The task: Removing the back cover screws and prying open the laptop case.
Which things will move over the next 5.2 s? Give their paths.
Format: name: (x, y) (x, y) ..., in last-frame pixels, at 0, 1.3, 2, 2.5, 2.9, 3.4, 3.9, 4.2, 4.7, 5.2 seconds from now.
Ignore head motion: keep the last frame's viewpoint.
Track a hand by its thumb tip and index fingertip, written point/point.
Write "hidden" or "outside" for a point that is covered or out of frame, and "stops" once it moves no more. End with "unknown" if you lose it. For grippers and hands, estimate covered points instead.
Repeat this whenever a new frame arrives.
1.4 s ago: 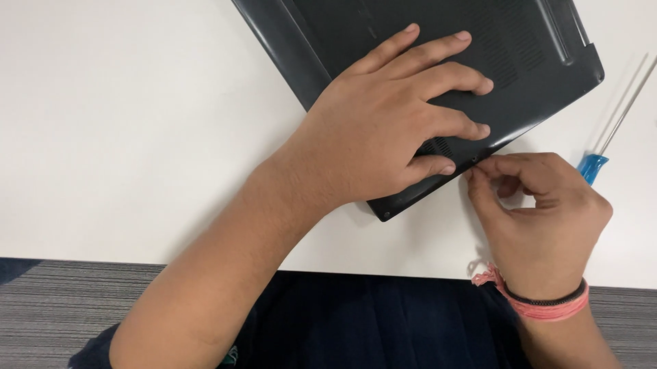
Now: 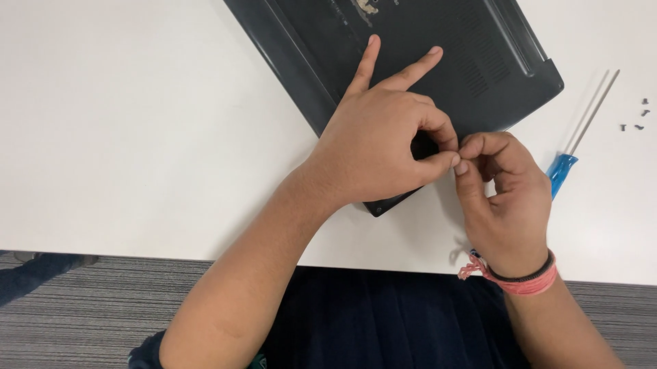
small black screw: (458, 153) (465, 155) (464, 154) (466, 154) (467, 153) (560, 159) (621, 163) (620, 162) (621, 155) (621, 155)
right hand: (457, 158)/(460, 153) (462, 166)/(467, 165) (463, 158)/(469, 158) (462, 153)/(471, 159) (465, 161)/(478, 156) (494, 182)/(489, 182) (615, 169)/(622, 173) (611, 169)/(618, 164) (629, 142)/(633, 137) outside/(648, 160)

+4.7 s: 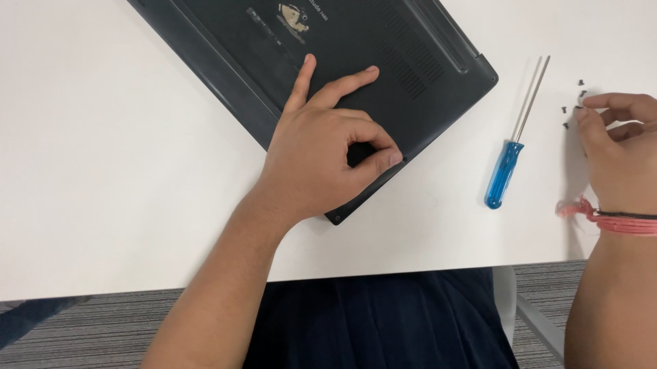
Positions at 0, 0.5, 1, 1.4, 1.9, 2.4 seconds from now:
small black screw: (578, 107) hidden hidden hidden hidden (372, 174)
left hand: (403, 156)/(389, 163) (403, 155)/(389, 162) (404, 156)/(389, 162) (404, 157)/(391, 162) (381, 142)/(395, 134) (377, 141)/(394, 121)
right hand: (588, 112)/(592, 107) (634, 124)/(614, 127) (574, 116)/(579, 117) (571, 114)/(572, 113) (487, 158)/(482, 155) (416, 165)/(417, 155)

